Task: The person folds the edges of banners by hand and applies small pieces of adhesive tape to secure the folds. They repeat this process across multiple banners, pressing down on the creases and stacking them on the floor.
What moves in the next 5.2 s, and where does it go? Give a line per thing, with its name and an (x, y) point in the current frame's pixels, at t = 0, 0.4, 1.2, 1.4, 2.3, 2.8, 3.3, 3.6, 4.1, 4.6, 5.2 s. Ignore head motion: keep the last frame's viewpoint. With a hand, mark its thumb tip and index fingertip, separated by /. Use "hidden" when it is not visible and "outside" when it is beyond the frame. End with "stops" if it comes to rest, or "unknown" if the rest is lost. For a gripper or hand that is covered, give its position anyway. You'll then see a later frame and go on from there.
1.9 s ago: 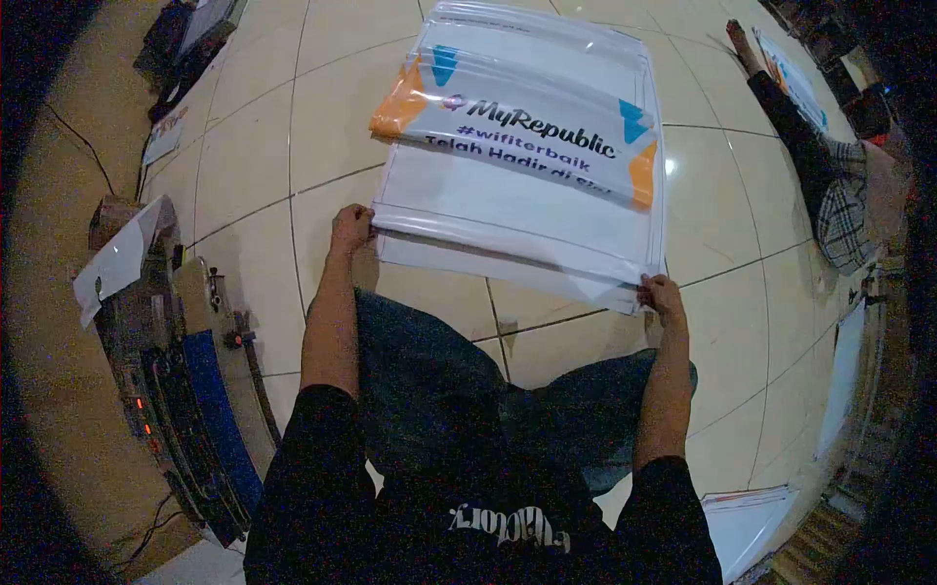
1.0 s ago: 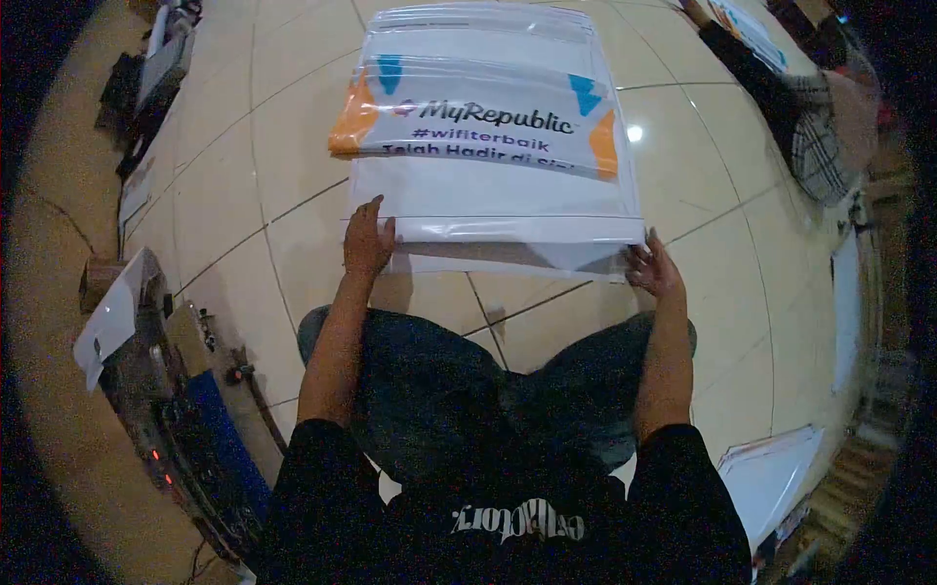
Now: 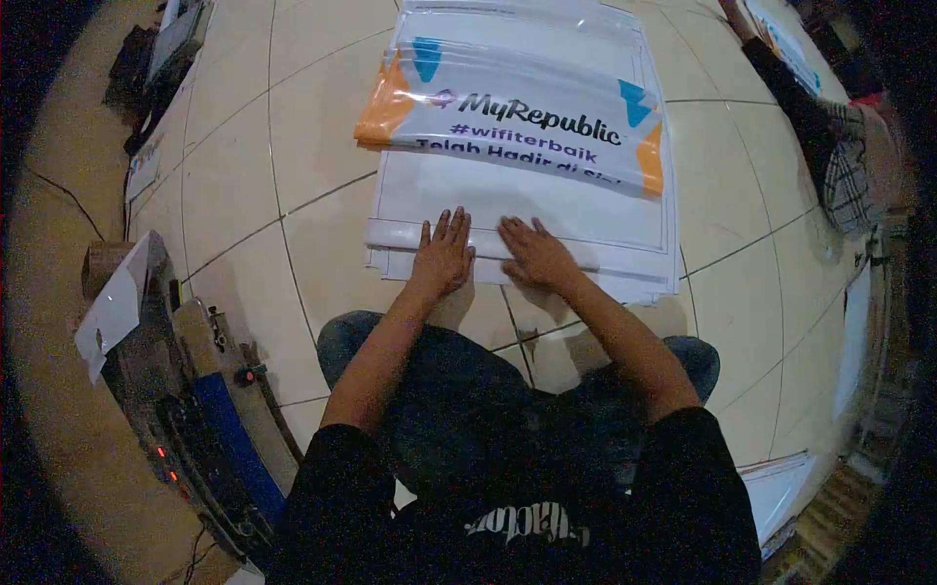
white MyRepublic vinyl banner: (521, 158) (512, 156) (533, 157) (545, 153) (582, 167) (592, 166) (615, 173) (578, 163) (565, 148) (565, 152) (564, 156)
small white glue bottle: (527, 335) (527, 335) (527, 335) (527, 335) hidden hidden hidden (670, 306) (672, 293) (699, 282) (744, 289)
left hand: (469, 249)/(464, 215) (471, 239)/(464, 206) (501, 277)/(506, 243) (517, 273)/(524, 239) (597, 237)/(590, 206) (610, 234)/(599, 200) (642, 259)/(633, 218) (582, 242)/(557, 205) (622, 246)/(603, 204) (663, 288)/(660, 265) (658, 264)/(665, 241)
right hand: (505, 265)/(504, 226) (486, 273)/(493, 225) (553, 339)/(545, 300) (529, 356)/(518, 314) (656, 342)/(660, 317) (704, 341)/(701, 317) (697, 325)/(698, 303) (660, 315)/(669, 293) (662, 299)/(666, 285) (688, 285)/(690, 273) (745, 286)/(743, 281)

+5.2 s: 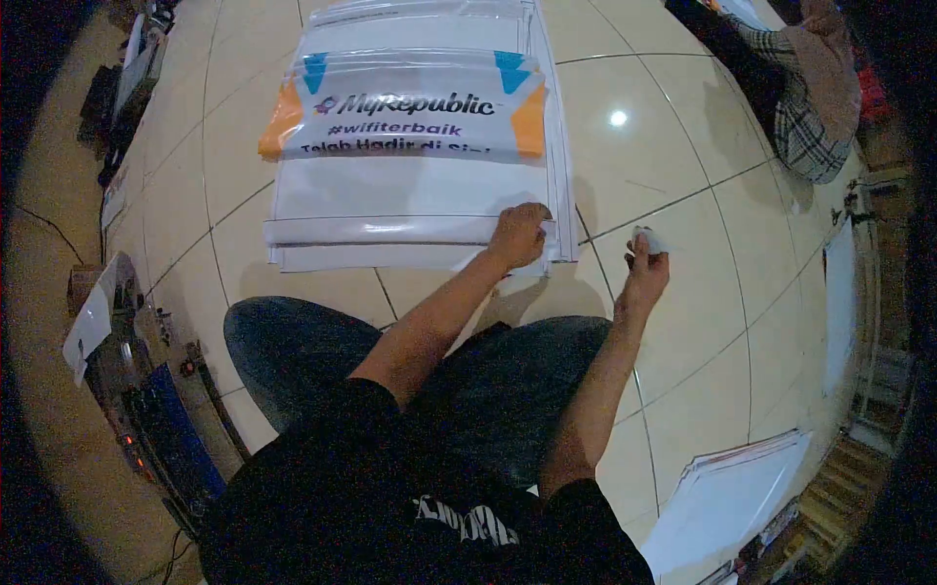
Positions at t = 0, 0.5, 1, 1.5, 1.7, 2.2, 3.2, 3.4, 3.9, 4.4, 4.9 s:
small white glue bottle: (646, 241) (610, 216) (580, 202) (556, 203) (534, 213) (483, 219) (465, 216) (457, 220) (456, 222) (472, 221) (510, 223)
left hand: (541, 229)/(546, 202) (522, 254)/(529, 244) (544, 245)/(548, 235) (539, 269)/(543, 259) (537, 274)/(540, 266) (531, 271)/(535, 263) (537, 277)/(536, 258) (547, 279)/(543, 260) (549, 280)/(541, 260) (543, 280)/(543, 257) (538, 279)/(546, 265)
right hand: (642, 237)/(645, 233) (596, 216)/(603, 209) (565, 204)/(574, 193) (545, 207)/(556, 195) (523, 216)/(532, 204) (475, 227)/(484, 214) (459, 223)/(467, 209) (453, 226)/(461, 214) (451, 228)/(463, 219) (470, 226)/(482, 218) (504, 224)/(517, 217)

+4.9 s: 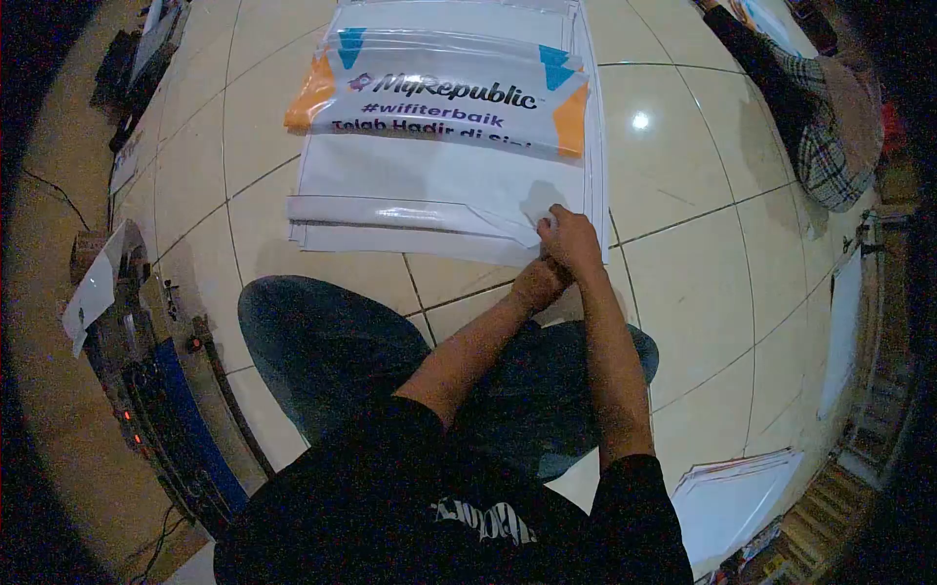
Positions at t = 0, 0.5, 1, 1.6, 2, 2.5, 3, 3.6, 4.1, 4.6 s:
small white glue bottle: (548, 221) (584, 226) (612, 228) (615, 232) (614, 233) (649, 231) (593, 261) hidden hidden hidden
left hand: (567, 278)/(576, 266) (569, 280)/(578, 270) (569, 279)/(578, 271) (571, 279)/(577, 270) (569, 280)/(577, 271) (569, 278)/(579, 266) (572, 273)/(582, 257) (417, 236)/(418, 220) (462, 247)/(455, 219) (511, 244)/(476, 211)
right hand: (542, 222)/(554, 216) (577, 225)/(590, 218) (599, 227)/(613, 225) (605, 227)/(615, 224) (615, 226)/(619, 227) (633, 225)/(643, 226) (592, 274)/(588, 244) (575, 263)/(576, 241) (584, 239)/(583, 246) (585, 241)/(582, 247)

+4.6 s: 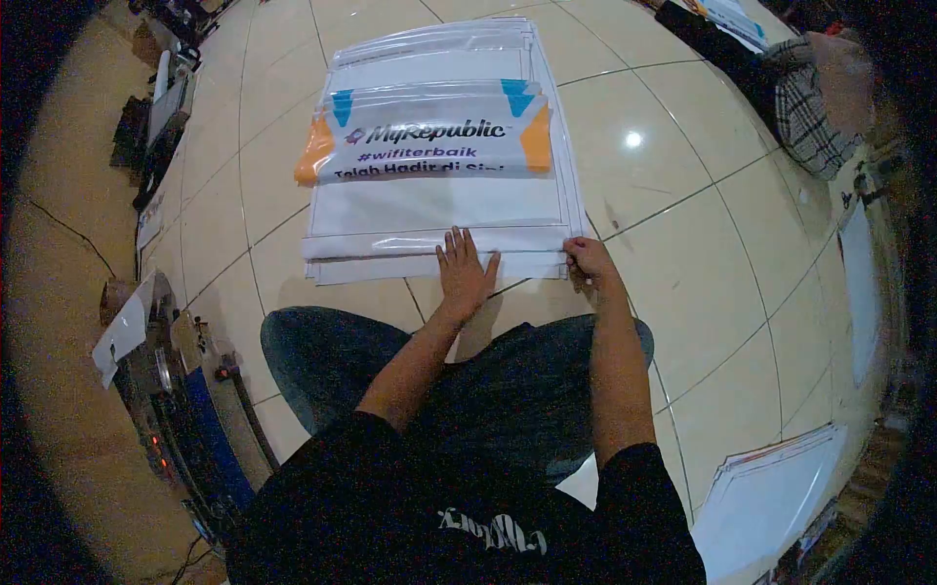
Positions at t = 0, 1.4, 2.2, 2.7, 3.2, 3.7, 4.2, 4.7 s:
left hand: (496, 255)/(462, 231) (562, 264)/(537, 224) (574, 270)/(552, 224) (567, 272)/(559, 225) (569, 271)/(563, 223) (567, 265)/(563, 222) (563, 229)/(528, 197) (503, 213)/(498, 203)

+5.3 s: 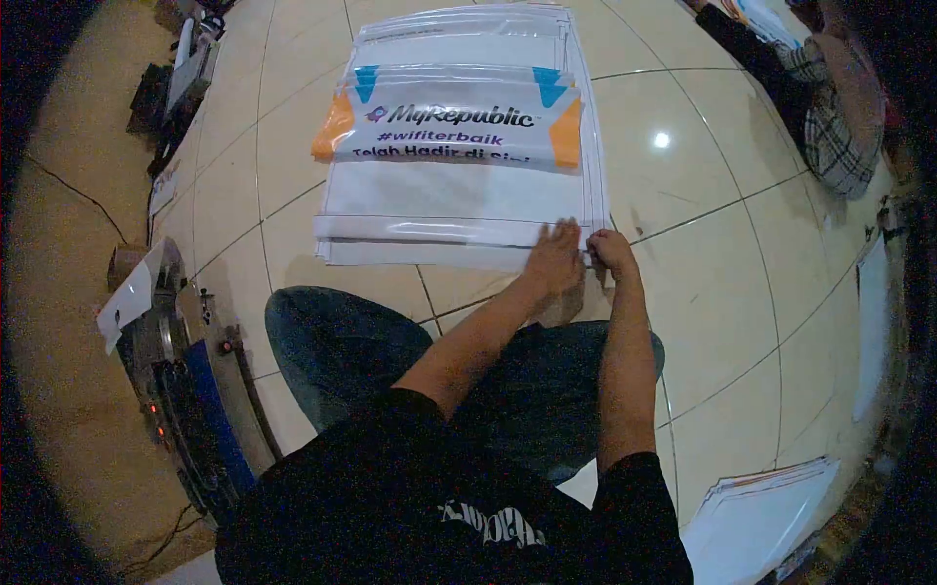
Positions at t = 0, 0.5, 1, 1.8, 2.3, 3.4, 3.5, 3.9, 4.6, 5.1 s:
white MyRepublic vinyl banner: (457, 143) (464, 142) (477, 142) (468, 139) (440, 153) (444, 148) (440, 150) (412, 154) (402, 156) (402, 150)
small white glue bottle: hidden hidden hidden hidden hidden (662, 234) (658, 233) (646, 223) (504, 242) (485, 226)
left hand: (583, 259)/(574, 227) (453, 239)/(430, 215) (589, 250)/(589, 224) (562, 238)/(552, 205) (542, 253)/(543, 223) (322, 227)/(317, 231) (320, 224)/(317, 229) (316, 219)/(313, 221) (328, 237)/(322, 232) (324, 225)/(321, 227)
right hand: (590, 240)/(589, 249) (589, 239)/(588, 244) (585, 241)/(587, 247) (586, 241)/(587, 253) (586, 242)/(586, 247) (635, 238)/(646, 221) (628, 223)/(639, 214) (620, 219)/(628, 213) (459, 243)/(464, 236) (445, 225)/(452, 217)

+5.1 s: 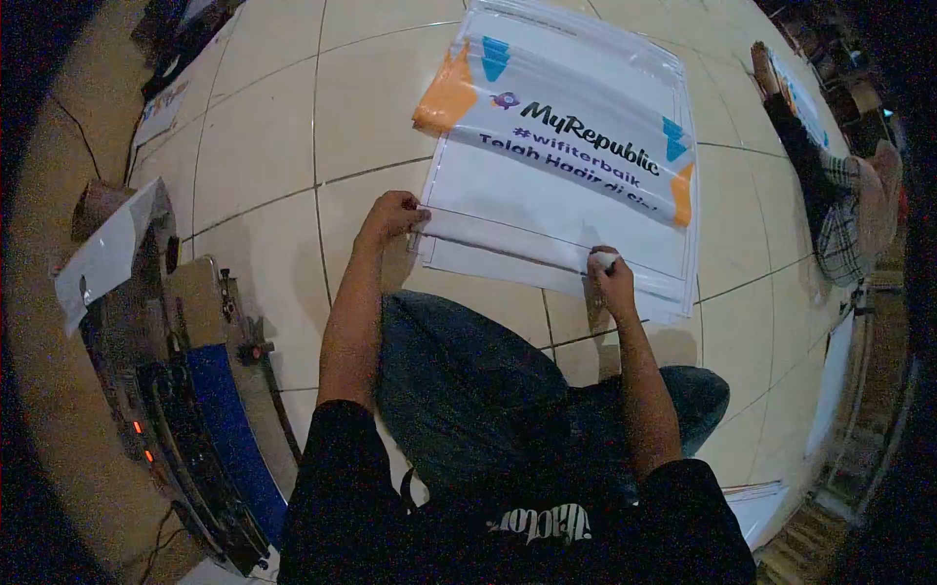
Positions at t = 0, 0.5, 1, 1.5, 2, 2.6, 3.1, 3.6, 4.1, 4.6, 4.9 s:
white MyRepublic vinyl banner: (564, 164) (572, 162) (570, 157) (578, 168) (584, 166) (574, 158) (572, 163) (571, 163) (566, 162) (559, 157) (556, 157)
small white glue bottle: (606, 262) (582, 242) (563, 237) (530, 318) (530, 323) (530, 323) (530, 323) (530, 323) (530, 323) (528, 294) (486, 245)
left hand: (431, 218)/(416, 216) (428, 216)/(414, 207) (423, 217)/(413, 219) (422, 214)/(419, 222) (423, 218)/(419, 221) (423, 227)/(413, 225) (429, 229)/(425, 219) (418, 259)/(421, 256) (412, 271)/(429, 257) stops
right hand: (592, 260)/(595, 250) (575, 244)/(580, 237) (550, 238)/(553, 230) (531, 328)/(528, 311) (674, 297)/(672, 291) (670, 286)/(676, 287) (674, 285)/(685, 289) (674, 286)/(684, 290) (539, 343)/(536, 301) (518, 304)/(519, 284) (469, 245)/(479, 231)

